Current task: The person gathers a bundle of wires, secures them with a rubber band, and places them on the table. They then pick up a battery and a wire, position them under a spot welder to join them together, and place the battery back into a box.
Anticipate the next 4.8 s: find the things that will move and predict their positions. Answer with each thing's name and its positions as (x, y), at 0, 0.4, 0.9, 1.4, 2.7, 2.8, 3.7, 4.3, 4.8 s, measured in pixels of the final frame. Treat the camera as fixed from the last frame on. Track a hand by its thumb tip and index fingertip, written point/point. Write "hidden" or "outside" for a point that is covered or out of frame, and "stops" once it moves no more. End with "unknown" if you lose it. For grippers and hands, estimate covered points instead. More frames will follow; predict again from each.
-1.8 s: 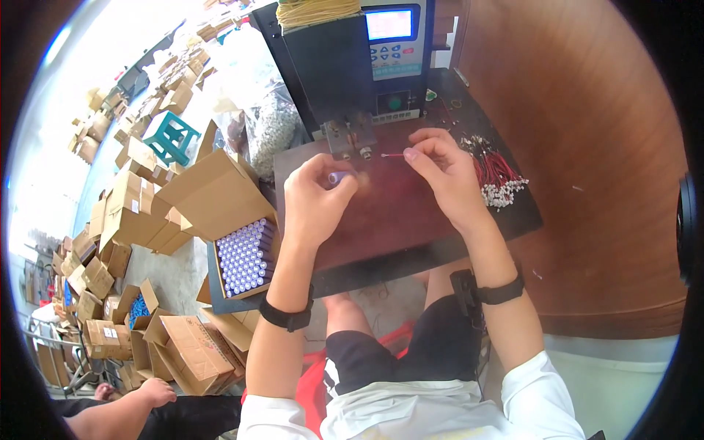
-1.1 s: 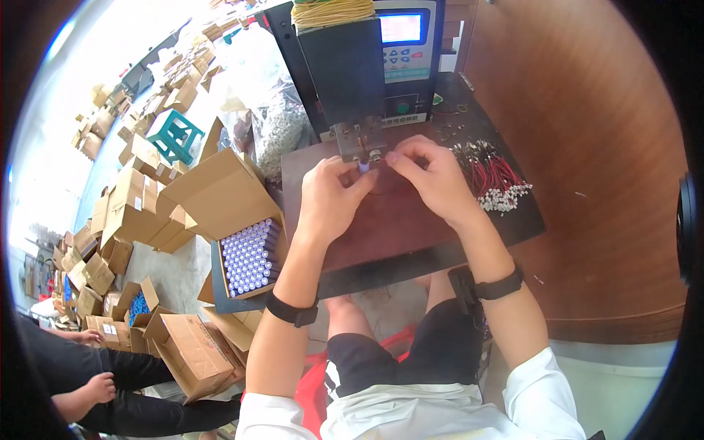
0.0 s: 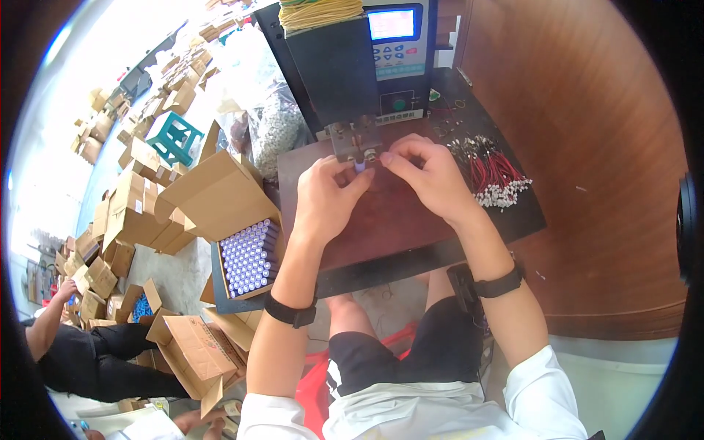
purple cylindrical battery: (360, 166) (364, 175) (533, 260) hidden hidden hidden hidden hidden hidden
red wire with white connector: (378, 161) (382, 170) (545, 268) hidden hidden hidden hidden hidden hidden
purple cylindrical battery: hidden hidden hidden hidden (293, 212) (305, 206) (364, 168) stops
red wire with white connector: hidden hidden hidden hidden (510, 163) (504, 165) (436, 171) (438, 162) (441, 161)
left hand: (369, 176)/(357, 177) (372, 184)/(362, 175) (381, 195)/(376, 187) (365, 202)/(359, 199) (303, 217)/(296, 209) (316, 211)/(308, 202) (370, 179)/(356, 170) stops
right hand: (387, 160)/(390, 164) (393, 171)/(398, 174) (556, 254)/(558, 259) (510, 202)/(514, 200) (519, 161)/(517, 167) (511, 163)/(509, 169) (445, 161)/(449, 165) (441, 145)/(448, 150) (443, 144)/(449, 149)

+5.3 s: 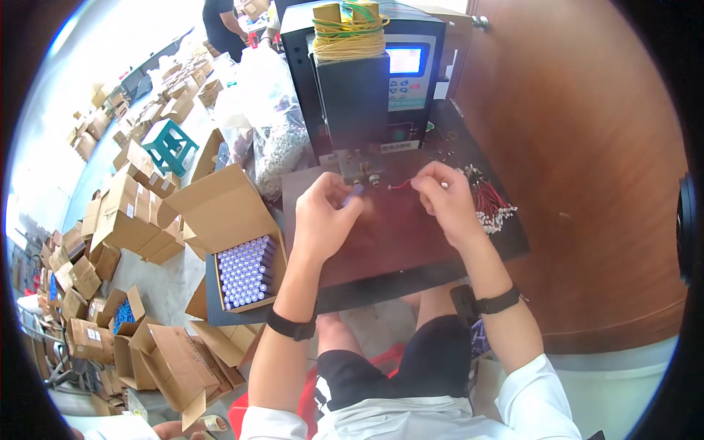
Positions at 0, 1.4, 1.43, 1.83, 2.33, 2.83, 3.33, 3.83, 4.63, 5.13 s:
purple cylindrical battery: (353, 195) (362, 191) (362, 191) (363, 192) (362, 191) (425, 227) hidden hidden hidden hidden
red wire with white connector: (409, 181) (391, 195) (390, 196) (391, 197) (391, 195) (456, 218) hidden hidden hidden hidden
purple cylindrical battery: hidden hidden hidden hidden hidden hidden hidden hidden (261, 270) (302, 218)
red wire with white connector: hidden hidden hidden hidden hidden hidden hidden hidden (501, 280) (456, 219)
left hand: (357, 200)/(345, 193) (368, 201)/(358, 197) (368, 201)/(358, 197) (368, 201)/(358, 199) (368, 201)/(357, 199) (385, 227)/(372, 208) (385, 214)/(372, 209) (373, 207)/(362, 207) (264, 276)/(261, 264) (308, 224)/(303, 217)
right hand: (414, 182)/(418, 189) (397, 185)/(408, 197) (397, 185)/(408, 197) (397, 187)/(408, 198) (399, 185)/(406, 195) (467, 212)/(475, 222) (527, 275)/(532, 277) (491, 231)/(496, 230) (515, 283)/(510, 287) (471, 213)/(468, 217)

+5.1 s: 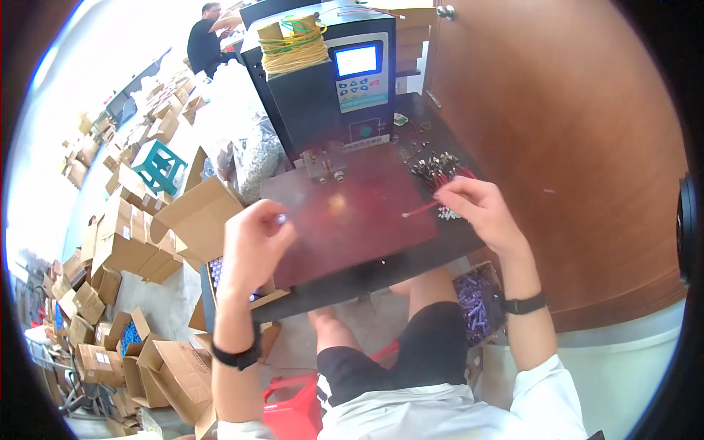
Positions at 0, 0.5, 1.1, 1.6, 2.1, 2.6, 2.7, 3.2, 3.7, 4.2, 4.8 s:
purple cylindrical battery: (280, 220) (328, 193) (337, 188) (336, 189) (333, 192) (318, 195) (322, 194) (334, 192) (336, 190) (335, 191) (494, 269)
red wire with white connector: (427, 206) (389, 187) (389, 184) (389, 184) (379, 191) (359, 186) (362, 195) (356, 179) (356, 179) (356, 179) hidden
left hand: (286, 225)/(281, 219) (333, 203)/(323, 197) (342, 197)/(332, 191) (342, 198)/(335, 191) (339, 201)/(319, 198) (326, 198)/(319, 193) (329, 197)/(321, 191) (340, 200)/(330, 194) (343, 200)/(332, 194) (341, 201)/(330, 193) (353, 209)/(350, 200)
right hand: (440, 197)/(438, 202) (399, 177)/(397, 183) (399, 176)/(398, 179) (399, 175)/(399, 179) (386, 179)/(386, 183) (367, 176)/(371, 177) (368, 176)/(375, 174) (366, 166)/(376, 167) unknown

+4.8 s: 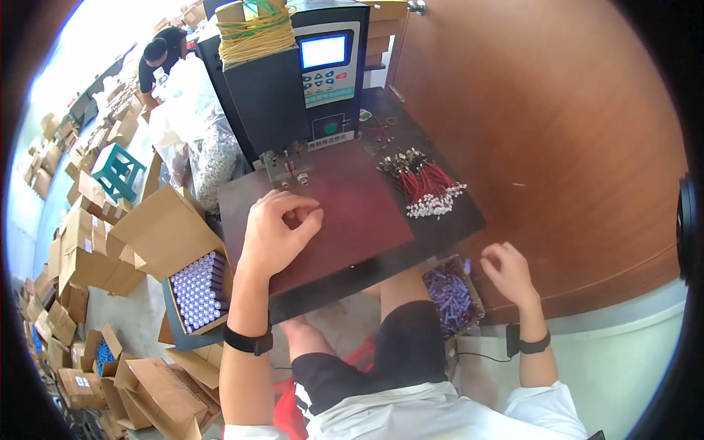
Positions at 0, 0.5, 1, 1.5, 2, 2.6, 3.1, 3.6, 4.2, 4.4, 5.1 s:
purple cylindrical battery: hidden hidden hidden hidden (263, 229) (294, 196) (296, 194) (296, 193) (294, 196) (290, 202) (274, 196)
red wire with white connector: hidden hidden hidden (450, 189) (472, 169) (356, 174) (348, 168) (347, 166) (344, 165) (343, 180) (324, 193)
left hand: (315, 215)/(311, 206) (279, 231)/(279, 222) (221, 302)/(215, 294) (209, 290)/(205, 290) (267, 229)/(259, 222) (302, 206)/(289, 202) (302, 202)/(291, 196) (302, 202)/(291, 198) (301, 203)/(282, 200) (297, 206)/(283, 202) (283, 200)/(273, 199)
right hand: (484, 261)/(486, 254) (434, 210)/(442, 205) (431, 203)/(440, 203) (452, 202)/(455, 200) (485, 174)/(482, 176) (365, 170)/(360, 173) (361, 166)/(361, 170) (360, 165)/(359, 167) (357, 165)/(354, 167) (349, 178)/(345, 180) (335, 196)/(337, 199)

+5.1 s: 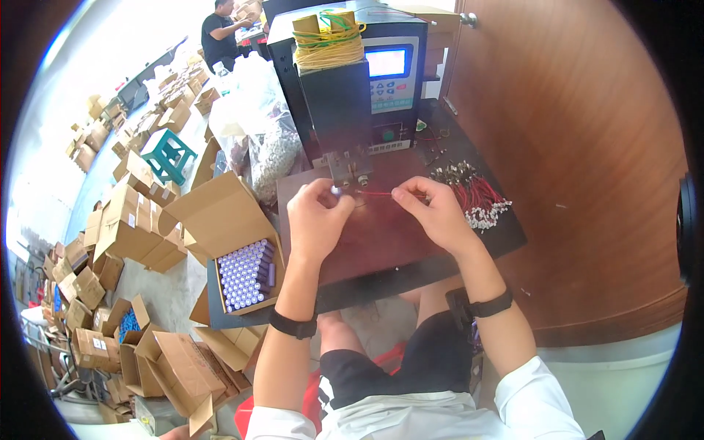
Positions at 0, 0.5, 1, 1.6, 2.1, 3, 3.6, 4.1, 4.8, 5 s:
purple cylindrical battery: (334, 191) (351, 193) (354, 192) (352, 193) (354, 193) hidden hidden hidden hidden hidden
red wire with white connector: (383, 194) (380, 182) (381, 176) (381, 175) (383, 180) hidden hidden hidden hidden hidden
purple cylindrical battery: hidden hidden hidden hidden hidden hidden hidden hidden (261, 246) (301, 241)
red wire with white connector: hidden hidden hidden hidden hidden hidden hidden (508, 215) (507, 200) (449, 203)
left hand: (343, 196)/(333, 194) (360, 203)/(346, 206) (361, 200)/(349, 198) (360, 201)/(347, 203) (360, 204)/(350, 198) (345, 212)/(351, 205) (347, 208)/(353, 201) (268, 270)/(262, 269) (259, 258)/(246, 260) (292, 243)/(286, 242)
right hand: (393, 198)/(394, 201) (392, 180)/(393, 184) (395, 175)/(394, 175) (391, 175)/(392, 175) (395, 181)/(396, 181) (499, 225)/(501, 225) (502, 222)/(501, 217) (517, 221)/(515, 224) (510, 199)/(506, 200) (452, 204)/(452, 204)

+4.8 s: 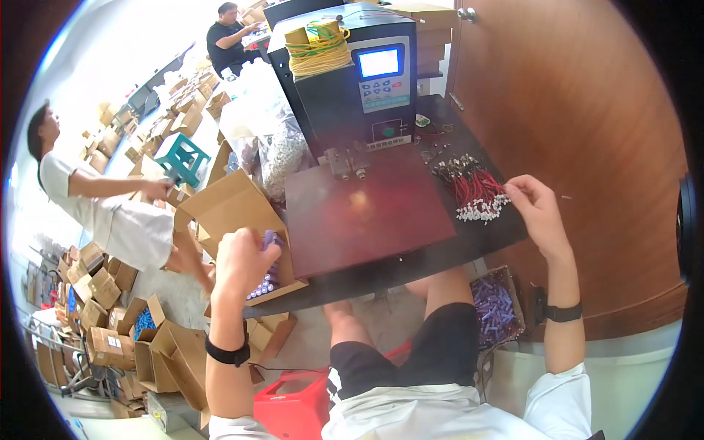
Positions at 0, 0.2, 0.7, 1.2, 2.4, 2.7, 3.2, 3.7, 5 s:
purple cylindrical battery: (268, 240) (305, 234) (344, 200) (341, 199) (354, 188) (354, 186) (354, 185) (354, 188) (318, 184)
red wire with white connector: (503, 189) (445, 194) (407, 187) (401, 182) (395, 174) (394, 172) (393, 170) (395, 171) (382, 181)
left hand: (266, 251)/(254, 254) (295, 236)/(290, 236) (347, 208)/(338, 200) (342, 204)/(339, 192) (362, 196)/(345, 191) (362, 195)/(348, 186) (360, 194)/(348, 185) (359, 198)/(348, 191) (328, 187)/(327, 179)
right hand: (506, 188)/(502, 189) (447, 195)/(447, 194) (413, 182)/(410, 183) (405, 178)/(403, 178) (399, 169)/(399, 171) (399, 166)/(399, 168) (397, 165)/(398, 167) (401, 165)/(399, 173) (391, 180)/(393, 181)

